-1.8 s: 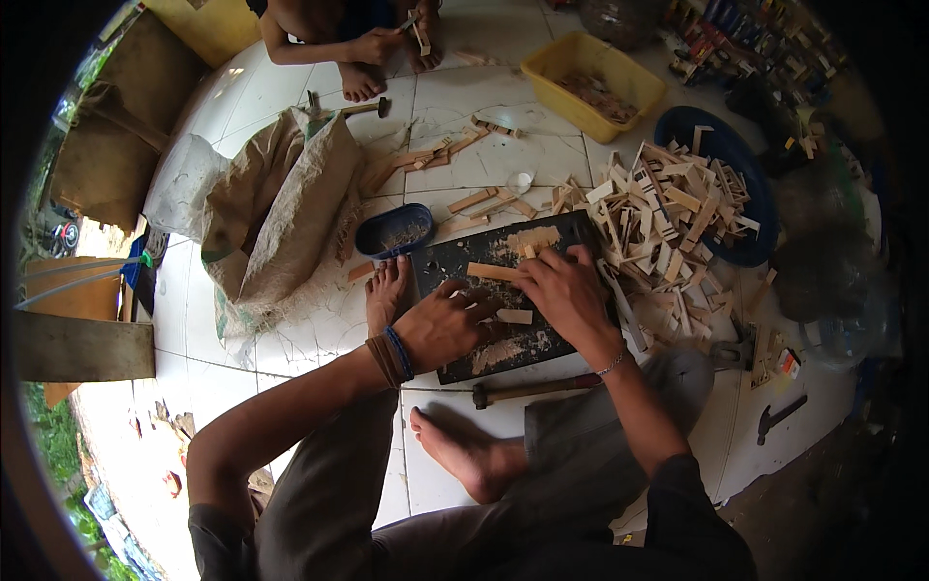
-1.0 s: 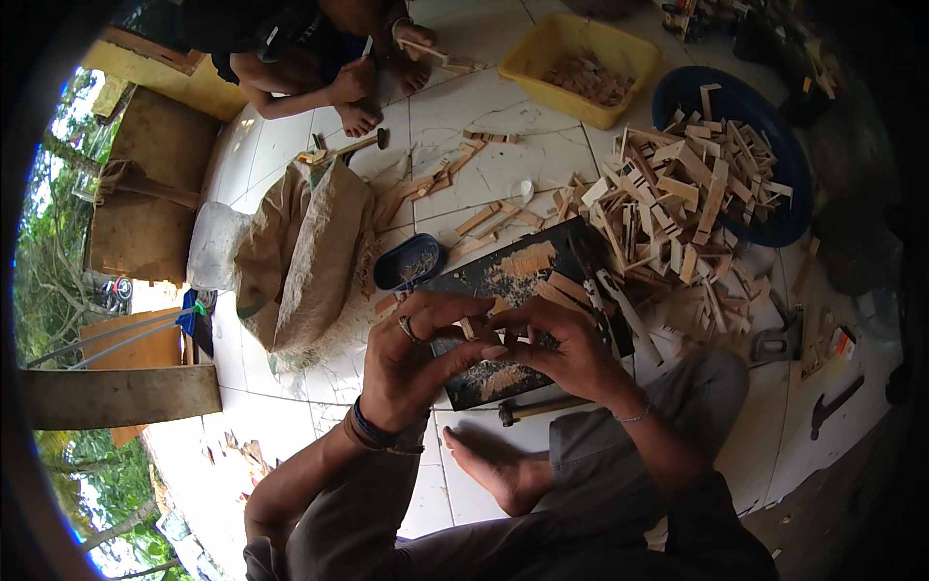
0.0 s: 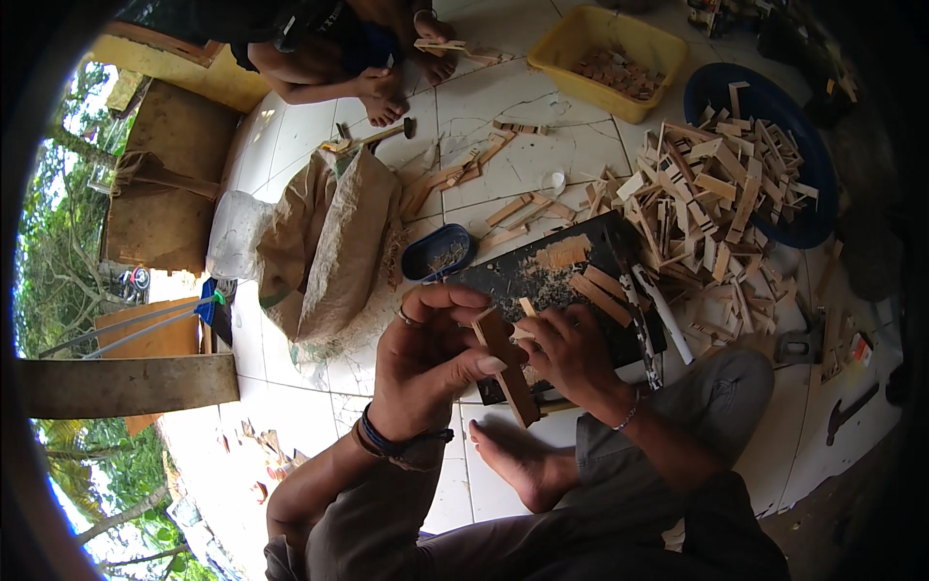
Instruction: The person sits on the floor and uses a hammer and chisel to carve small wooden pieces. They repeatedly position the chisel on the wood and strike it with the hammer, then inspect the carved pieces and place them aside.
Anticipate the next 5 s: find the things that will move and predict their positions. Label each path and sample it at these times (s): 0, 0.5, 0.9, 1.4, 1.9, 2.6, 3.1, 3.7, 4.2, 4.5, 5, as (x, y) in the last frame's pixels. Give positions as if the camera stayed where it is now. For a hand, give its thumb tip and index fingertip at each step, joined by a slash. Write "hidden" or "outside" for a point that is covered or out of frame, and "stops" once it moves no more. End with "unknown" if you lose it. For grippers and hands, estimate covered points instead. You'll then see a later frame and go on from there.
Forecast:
flat wooden strip: (505, 366) (472, 334) (442, 331) (468, 336) (433, 367) (470, 301) (467, 291) stops
double-slat wooden piece: (599, 301) (599, 301) (599, 301) (599, 301) (599, 301) (599, 301) (583, 294) (548, 348) (541, 334) (547, 348) (510, 313)
short pale wooden piece: (523, 334) (549, 304) (553, 303) (562, 328) (526, 332) (625, 285) (624, 290) (606, 323) (618, 326) (600, 329) (592, 316)
left hand: (490, 366)/(472, 298) (451, 304)/(464, 272) (442, 304)/(462, 268) (470, 325)/(480, 305) (467, 331)/(490, 323) (468, 288)/(463, 260) (535, 322)/(537, 301) (549, 371)/(557, 328) (528, 328)/(531, 310) (525, 324)/(545, 326) (488, 297)/(495, 285)
right hand: (526, 343)/(529, 327) (545, 347)/(548, 327) (548, 343)/(550, 321) (535, 374)/(537, 337) (491, 384)/(497, 350) (614, 321)/(618, 302) (608, 316)/(609, 297) (578, 363)/(585, 337) (578, 372)/(596, 341) (563, 383)/(580, 345) (578, 352)/(581, 328)

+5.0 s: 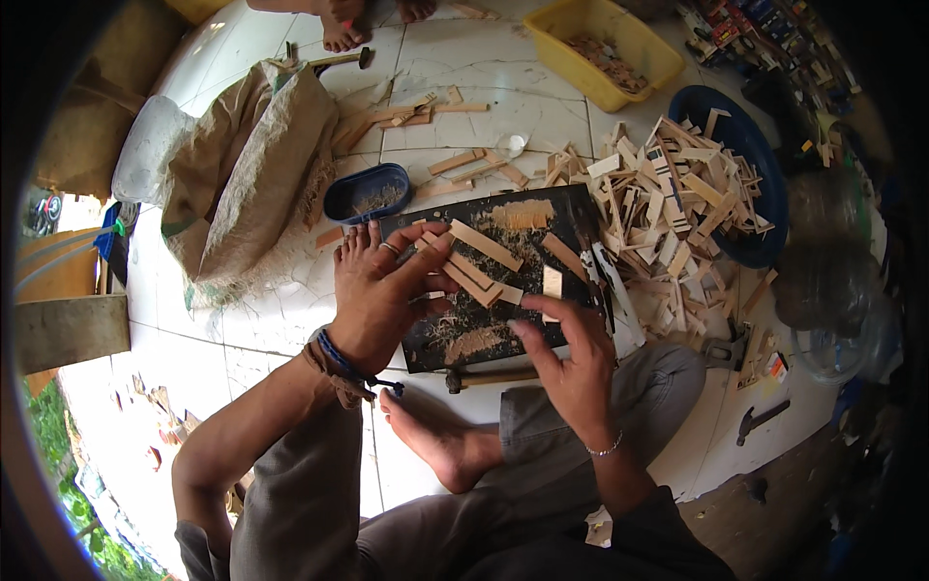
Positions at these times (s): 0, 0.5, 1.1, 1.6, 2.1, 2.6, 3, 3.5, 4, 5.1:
double-slat wooden piece: (463, 270) (439, 287) (474, 274) (487, 219) (487, 219) (487, 219) (487, 219) (476, 231) (472, 267) (434, 337)
short pale wooden piece: (552, 288) (556, 217) (540, 202) hidden hidden hidden hidden (575, 213) (538, 283) (510, 329)
flat wooden strip: (565, 256) (535, 239) (542, 264) (548, 272) (523, 279) (519, 280) (543, 283) (547, 250) (553, 265) (553, 265)
left hand: (439, 247)/(445, 236) (442, 262)/(447, 243) (463, 255)/(461, 208) (511, 327)/(554, 282) (505, 334)/(525, 292) (502, 336)/(517, 292) (493, 322)/(516, 293) (478, 228)/(476, 190) (487, 281)/(490, 243) (477, 350)/(482, 320)
right hand: (530, 324)/(538, 298) (538, 253)/(542, 226) (569, 239)/(548, 202) (570, 243)/(534, 222) (545, 254)/(523, 235) (530, 261)/(520, 238) (548, 247)/(549, 230) (547, 247)/(556, 223) (542, 292)/(533, 267) (509, 326)/(512, 311)

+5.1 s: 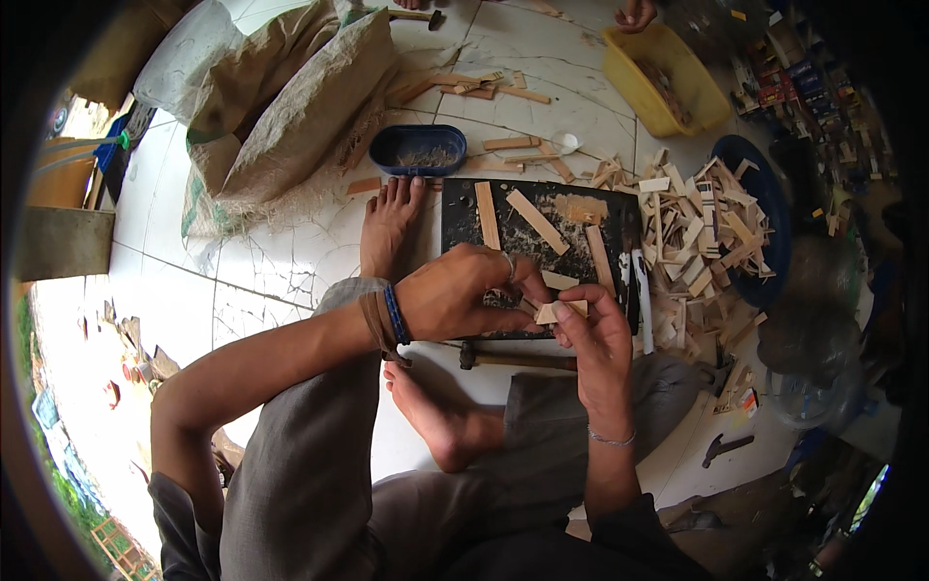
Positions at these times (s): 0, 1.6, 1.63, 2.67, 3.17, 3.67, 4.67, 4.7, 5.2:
double-slat wooden piece: (511, 302) (529, 305) (528, 306) (521, 301) hidden hidden hidden hidden hidden
short pale wooden piece: (562, 311) (556, 309) (556, 310) (557, 299) (564, 286) (563, 285) (538, 291) (537, 290) (564, 296)
left hand: (530, 325)/(539, 297) (528, 331)/(533, 302) (528, 328)/(534, 300) (529, 317)/(535, 293) (414, 133)/(415, 129) (428, 171)/(432, 170) (398, 151)/(401, 133) (399, 151)/(403, 134) (503, 204)/(510, 191)
right hand: (559, 308)/(562, 295) (543, 307)/(536, 308) (543, 304)/(536, 309) (548, 296)/(540, 297) (558, 293)/(549, 291) (553, 286)/(546, 287) (528, 288)/(525, 290) (527, 288)/(525, 292) (557, 292)/(547, 290)

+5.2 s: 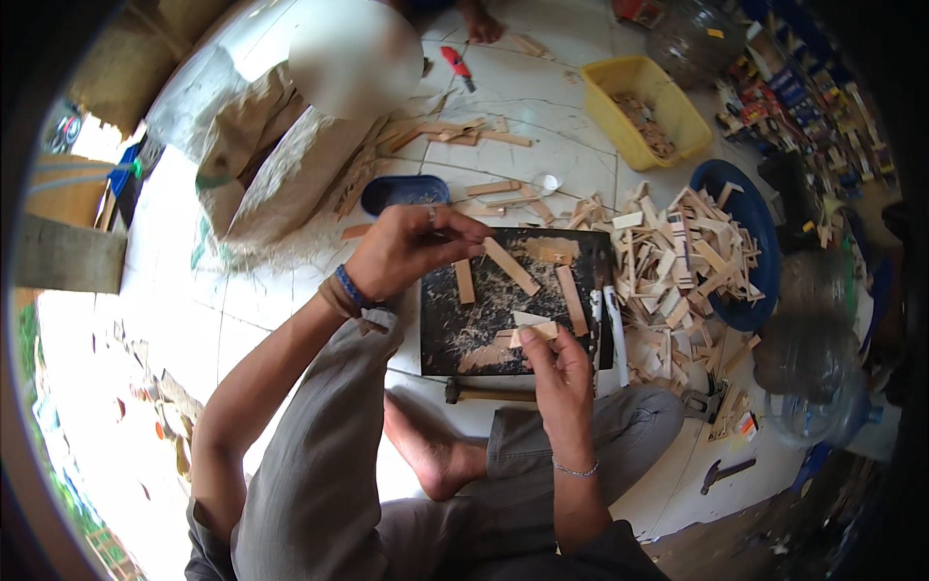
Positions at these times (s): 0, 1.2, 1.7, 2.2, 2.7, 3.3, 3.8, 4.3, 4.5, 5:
left hand: (471, 250)/(480, 237) (513, 353)/(526, 330) (512, 355)/(529, 331) (512, 356)/(526, 333) (503, 350)/(515, 325) (507, 332)/(513, 318) (508, 336)/(514, 325) (498, 341)/(511, 331) (484, 348)/(514, 332) (469, 328)/(486, 324)
right hand: (525, 331)/(520, 329) (549, 332)/(536, 332) (552, 335)/(539, 335) (548, 338)/(537, 334) (540, 338)/(533, 334) (536, 335)/(526, 331) (535, 335)/(528, 330) (535, 335)/(528, 330) (526, 337)/(520, 330) (507, 325)/(509, 329)

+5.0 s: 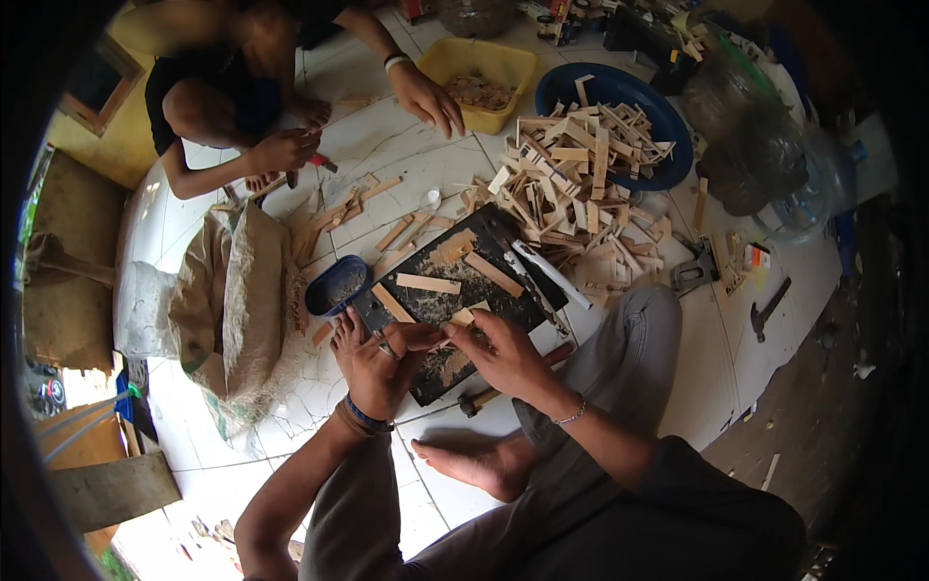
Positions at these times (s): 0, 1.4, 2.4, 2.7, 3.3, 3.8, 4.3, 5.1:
wooden-handled hammer: (501, 388) (511, 396) (516, 327) (514, 324) (473, 274) (476, 273) (475, 273) (443, 281)
short pale wooden piece: (464, 318) (459, 319) (462, 323) (462, 326) (469, 321) (472, 322) (472, 324) (450, 336)
left hand: (426, 351)/(432, 340) (444, 346)/(414, 316) (449, 332)/(429, 310) (449, 333)/(430, 311) (459, 347)/(439, 317) (467, 348)/(451, 310) (467, 350)/(450, 316) (440, 353)/(444, 342)
right hand: (448, 329)/(459, 331) (540, 398)/(538, 383) (567, 357)/(530, 321) (561, 352)/(533, 309) (475, 304)/(491, 318) (478, 299)/(494, 317) (479, 301)/(492, 316) (443, 323)/(462, 318)

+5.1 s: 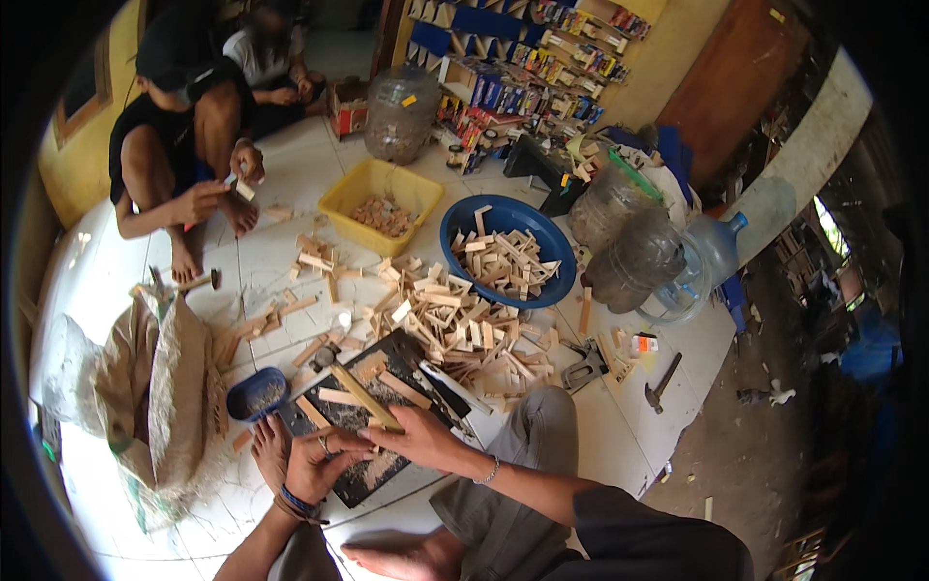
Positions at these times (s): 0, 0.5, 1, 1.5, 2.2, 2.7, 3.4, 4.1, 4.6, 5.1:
wooden-handled hammer: (363, 395) (363, 388) (382, 418) (371, 428) (373, 431) (398, 426) (418, 421) (449, 423) (442, 430) (447, 422)
short pale wooden piece: (372, 443) (369, 446) (367, 450) (355, 452) (362, 447) (381, 447) (385, 448) stops
left hand: (365, 457)/(368, 448) (364, 451)/(364, 441) (362, 454)/(358, 447) (360, 459)/(341, 443) (365, 463)/(358, 453) (371, 457)/(371, 446) (376, 458)/(373, 450) (378, 451)/(377, 445) stops
right hand: (365, 432)/(379, 429) (365, 425)/(367, 421) (379, 454)/(370, 443) (364, 458)/(362, 446) (368, 462)/(367, 448) (383, 455)/(383, 450) (415, 450)/(412, 436) (475, 448)/(443, 417) stops

